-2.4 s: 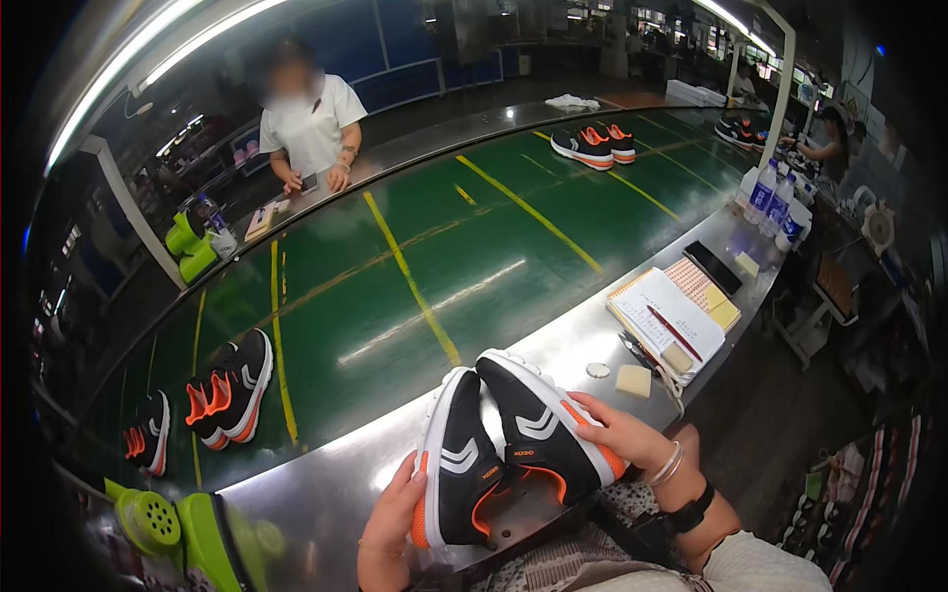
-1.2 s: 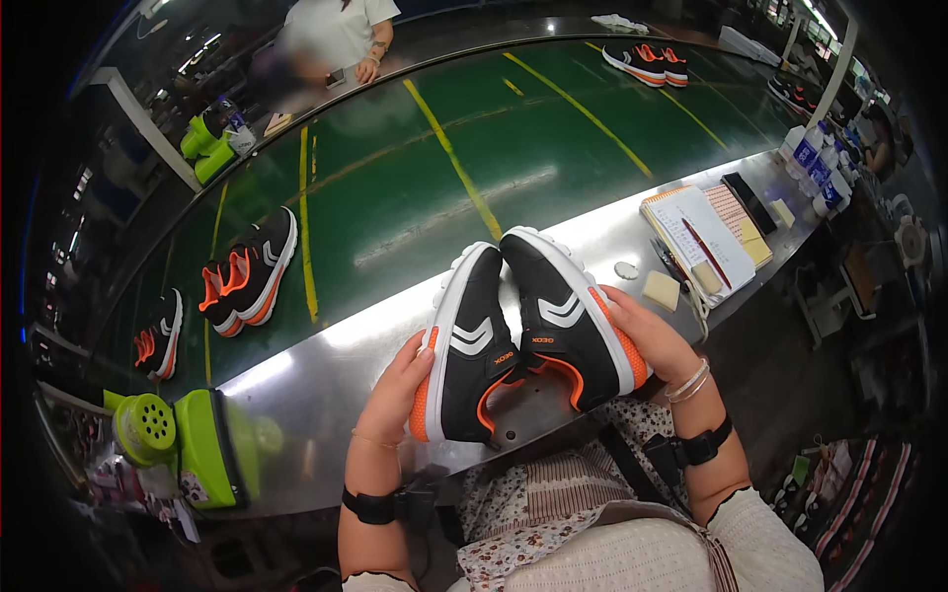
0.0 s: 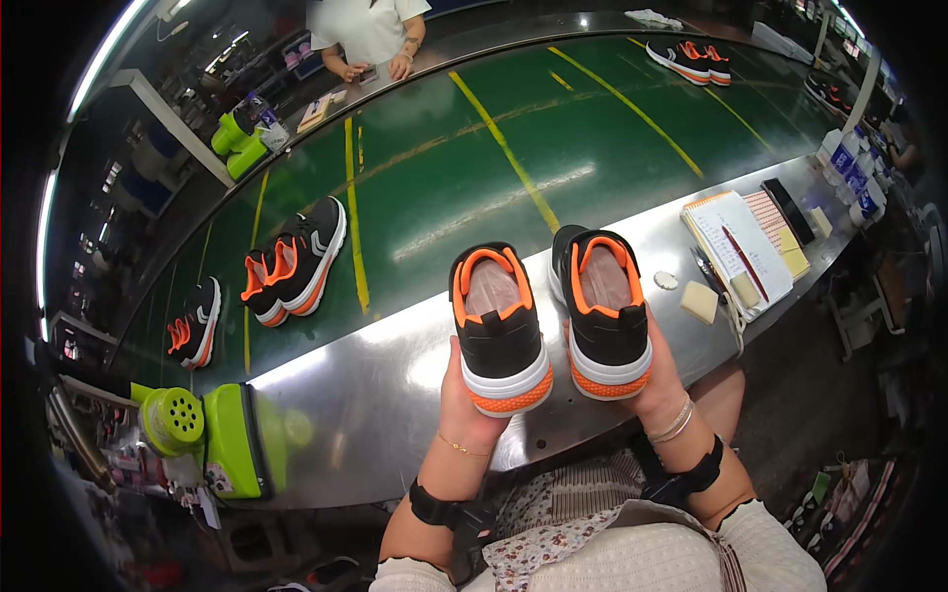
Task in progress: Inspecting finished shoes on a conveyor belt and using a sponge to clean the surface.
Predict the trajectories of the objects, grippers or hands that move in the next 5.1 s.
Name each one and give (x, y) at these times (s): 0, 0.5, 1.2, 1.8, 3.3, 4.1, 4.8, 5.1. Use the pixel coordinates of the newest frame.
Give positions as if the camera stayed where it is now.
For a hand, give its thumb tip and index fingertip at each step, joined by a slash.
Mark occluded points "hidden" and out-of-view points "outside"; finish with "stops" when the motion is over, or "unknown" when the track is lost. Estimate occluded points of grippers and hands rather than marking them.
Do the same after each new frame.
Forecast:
black and orange sneaker: (499, 329) (509, 321) (506, 323) (629, 245) (632, 104) stops
black and orange sneaker: (600, 311) (596, 305) (575, 293) (587, 330) (695, 108) stops
black and orange sneaker: (268, 280) (268, 280) (268, 280) (268, 280) (268, 280) (289, 242) (412, 260) (610, 295)
black and orange sneaker: (310, 256) (310, 256) (310, 256) (310, 256) (310, 256) (335, 235) (514, 280) (659, 343)
left hand: (467, 334)/(504, 316) (478, 327)/(514, 309) (481, 368)/(474, 334) (497, 404)/(498, 380) (469, 440)/(466, 421) (297, 289)/(283, 263) (382, 352)/(374, 334) (466, 455)/(491, 427)
right hand: (636, 303)/(589, 302) (633, 301)/(581, 293) (603, 342)/(602, 301) (720, 318)/(666, 276) (608, 300)/(612, 281) (600, 361)/(605, 358) (604, 356)/(606, 353) (611, 352)/(624, 342)

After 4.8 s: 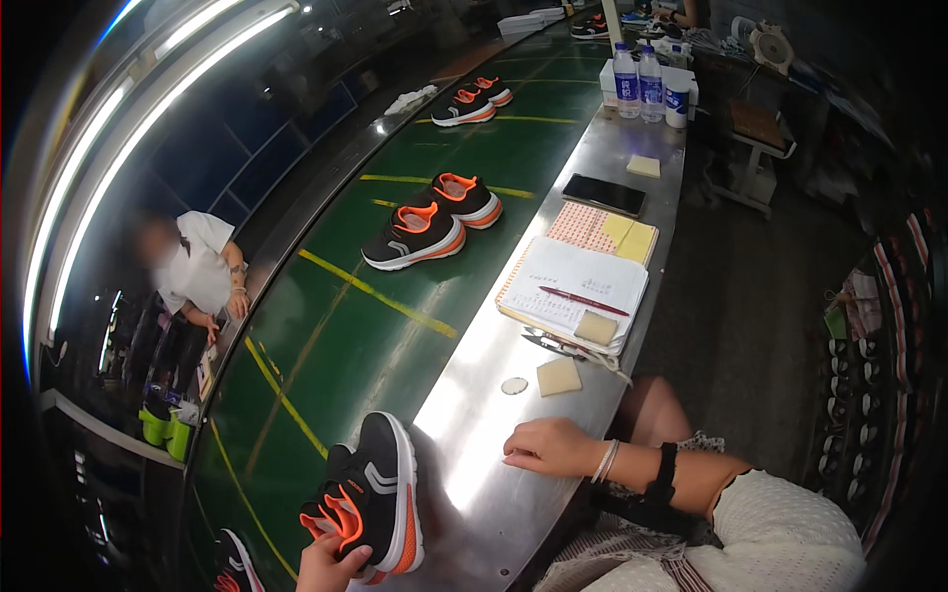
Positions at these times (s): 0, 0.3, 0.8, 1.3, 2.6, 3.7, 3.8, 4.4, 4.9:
black and orange sneaker: (332, 496) (411, 509) (419, 507) (423, 530) (381, 526) (407, 527) (410, 526) (403, 530) (390, 536)
black and orange sneaker: (384, 491) (490, 491) (483, 493) (501, 465) (442, 471) (479, 465) (480, 466) (473, 466) (480, 456)
left hand: (365, 551)/(353, 541) outside/(441, 573) (436, 536)/(415, 506) (445, 560)/(436, 533) (467, 559)/(387, 540) (399, 543)/(390, 522) (401, 542)/(394, 521) (407, 545)/(396, 519) (385, 543)/(398, 515)
right hand: (510, 461)/(514, 454) (513, 455)/(521, 437) (536, 518)/(532, 465) (544, 473)/(518, 457) (526, 516)/(490, 457) (509, 433)/(498, 416) (508, 436)/(497, 420) (506, 460)/(492, 424) (514, 428)/(485, 443)

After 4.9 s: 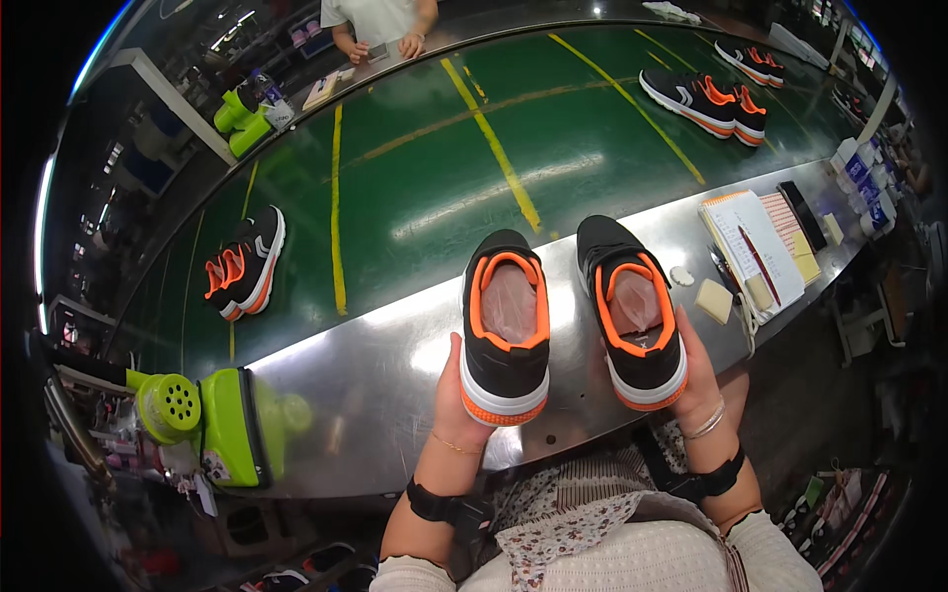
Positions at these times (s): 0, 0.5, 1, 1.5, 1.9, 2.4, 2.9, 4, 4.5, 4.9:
black and orange sneaker: (505, 326) (517, 319) (533, 322) (537, 315) (652, 244) (605, 241) (630, 131) (605, 119) stops
black and orange sneaker: (631, 311) (612, 306) (605, 300) (605, 275) (591, 340) (561, 332) (667, 101) (664, 118) stops
black and orange sneaker: (224, 277) (224, 277) (224, 277) (224, 277) (224, 277) (224, 277) (224, 277) (224, 277) (239, 241) (243, 229)
black and orange sneaker: (258, 259) (258, 259) (258, 259) (258, 259) (258, 259) (258, 259) (258, 259) (258, 259) (277, 232) (284, 224)
left hand: (459, 334)/(498, 313) (483, 332)/(523, 311) (496, 363)/(491, 318) (507, 379)/(495, 340) (541, 410)/(533, 380) (540, 407)/(535, 382) (519, 407)/(515, 384) (403, 329)/(385, 293) (292, 287)/(268, 276) (298, 293)/(277, 283)
right hand: (673, 310)/(632, 305) (646, 304)/(597, 299) (657, 310)/(656, 285) (594, 403)/(595, 355) (715, 342)/(685, 295) (691, 318)/(632, 267) (637, 145)/(647, 130) (593, 298)/(615, 297) (593, 287)/(614, 294) (590, 284)/(608, 296)

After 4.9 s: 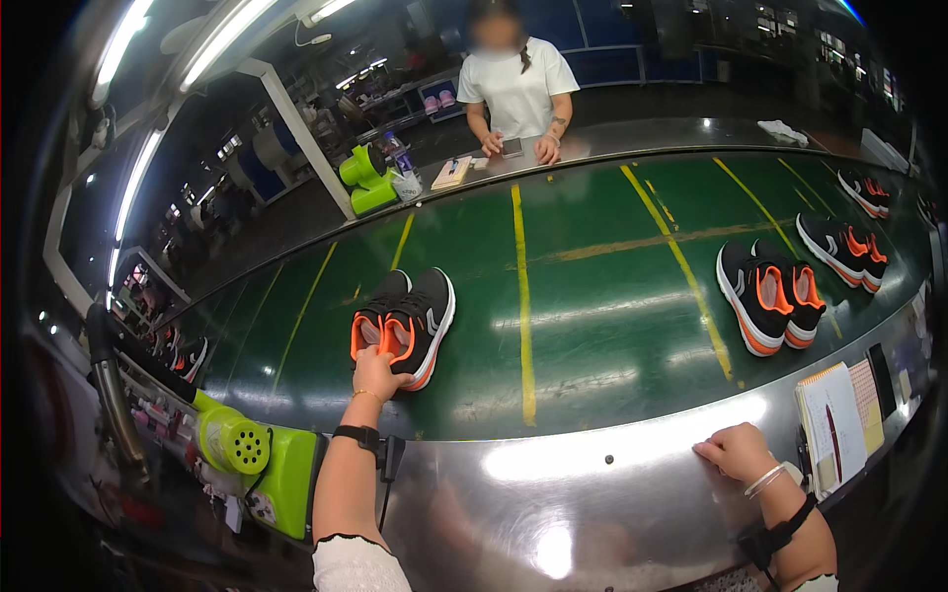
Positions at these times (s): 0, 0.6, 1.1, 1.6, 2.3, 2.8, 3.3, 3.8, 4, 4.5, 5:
black and orange sneaker: (378, 318) (448, 390) (509, 441) (519, 483) (518, 508) (519, 513) (535, 514) (525, 535) (524, 536) (534, 539) (526, 539)
black and orange sneaker: (422, 327) (515, 429) (571, 491) (573, 518) (586, 528) (586, 528) (603, 510) (684, 452) stops
beige cleaning sponge: (780, 476) (780, 476) (780, 476) (780, 476) (780, 476) (780, 476) (780, 476) (759, 478) (770, 483) (662, 543) (610, 551)
left hand: (408, 383)/(388, 366) (447, 500)/(427, 492) (471, 539)/(455, 536) (500, 585)/(488, 566) (494, 540)/(495, 491) (487, 543)/(484, 493) (499, 549)/(493, 499) (459, 550)/(478, 510) (444, 549)/(477, 512) (490, 589)/(521, 550) (496, 591)/(520, 559)

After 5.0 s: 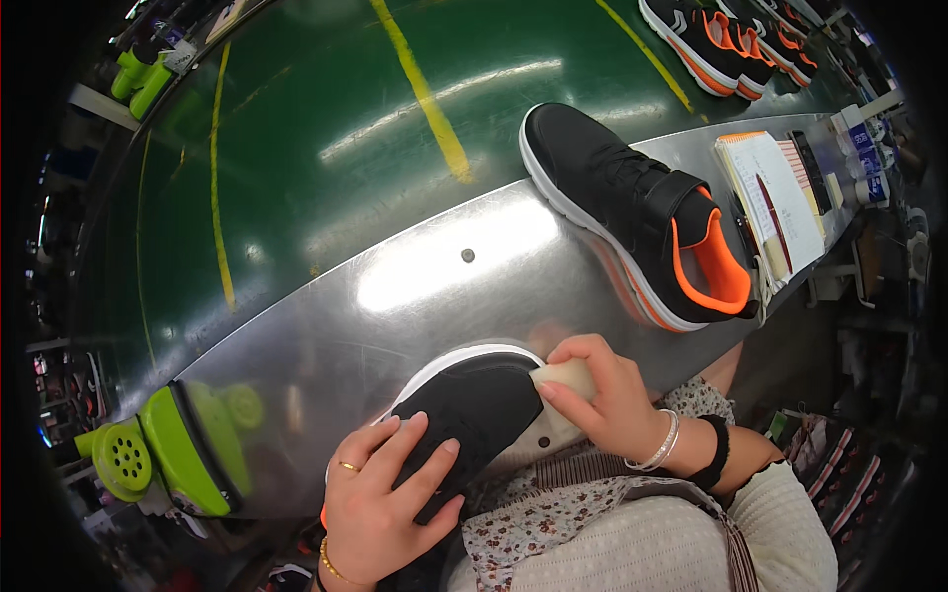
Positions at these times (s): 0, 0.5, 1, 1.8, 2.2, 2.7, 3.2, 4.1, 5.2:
black and orange sneaker: (444, 429) (449, 426) (451, 420) (450, 421) (451, 423) (453, 425) (452, 424) (394, 424) outside
beige cleaning sponge: (563, 380) (568, 384) (567, 372) (572, 403) (569, 384) (575, 393) (587, 360) (589, 376) (603, 374)
right hand: (542, 389)/(553, 353) (545, 397)/(562, 361) (546, 395)/(563, 361) (550, 408)/(567, 374) (551, 399)/(568, 367) (551, 398)/(568, 365) (567, 375)/(582, 345) (558, 369)/(566, 337) (594, 338)/(601, 320)

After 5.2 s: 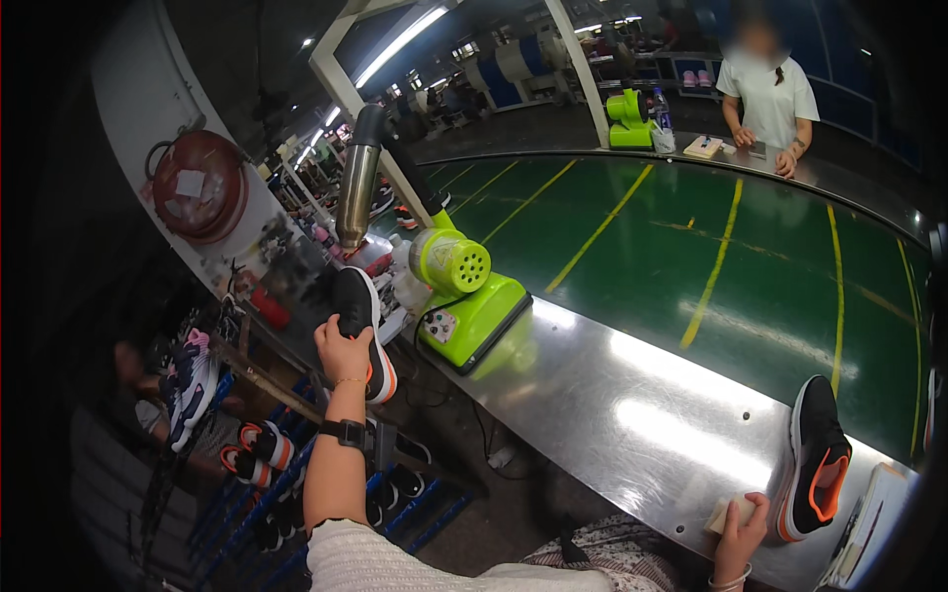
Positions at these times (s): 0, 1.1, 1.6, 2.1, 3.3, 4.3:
black and orange sneaker: (360, 333) (575, 379) (640, 425) (650, 426) (694, 431) (693, 428)
black and orange sneaker: (815, 456) (815, 456) (815, 456) (815, 456) (766, 462) (766, 459)
beige cleaning sponge: (729, 515) (733, 514) hidden hidden (836, 534) (836, 534)
left hand: (366, 331)/(337, 317) (573, 403)/(564, 355) (640, 444)/(646, 387) (617, 438)/(635, 413) (669, 414)/(674, 408) (674, 408)/(684, 409)

